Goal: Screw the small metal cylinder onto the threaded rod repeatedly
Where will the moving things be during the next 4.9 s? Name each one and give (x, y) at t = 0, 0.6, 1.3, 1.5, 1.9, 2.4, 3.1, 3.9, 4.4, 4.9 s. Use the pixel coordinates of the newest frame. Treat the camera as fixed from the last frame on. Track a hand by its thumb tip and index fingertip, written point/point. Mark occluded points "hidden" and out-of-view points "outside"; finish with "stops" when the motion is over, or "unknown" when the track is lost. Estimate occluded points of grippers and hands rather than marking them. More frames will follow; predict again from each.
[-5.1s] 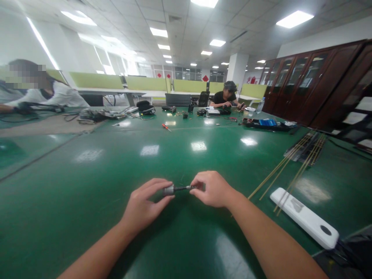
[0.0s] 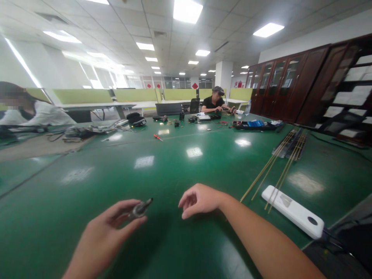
right hand: (184, 223)/(179, 210) (181, 219)/(178, 204) (182, 213)/(182, 209) (182, 213)/(182, 209) (183, 213)/(182, 208) (183, 213)/(183, 208) (184, 212)/(184, 208) stops

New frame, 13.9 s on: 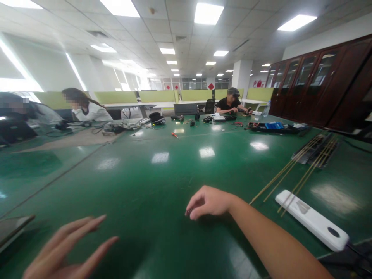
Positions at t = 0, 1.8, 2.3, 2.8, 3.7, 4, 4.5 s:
metal cylinder with threaded rod: hidden hidden hidden (139, 190) (179, 184) (187, 189) (188, 189)
right hand: (191, 220)/(185, 215) (191, 222)/(185, 211) (191, 222)/(185, 211) (190, 211)/(186, 202) (200, 193)/(196, 169) (199, 194)/(194, 175) (197, 194)/(194, 185)

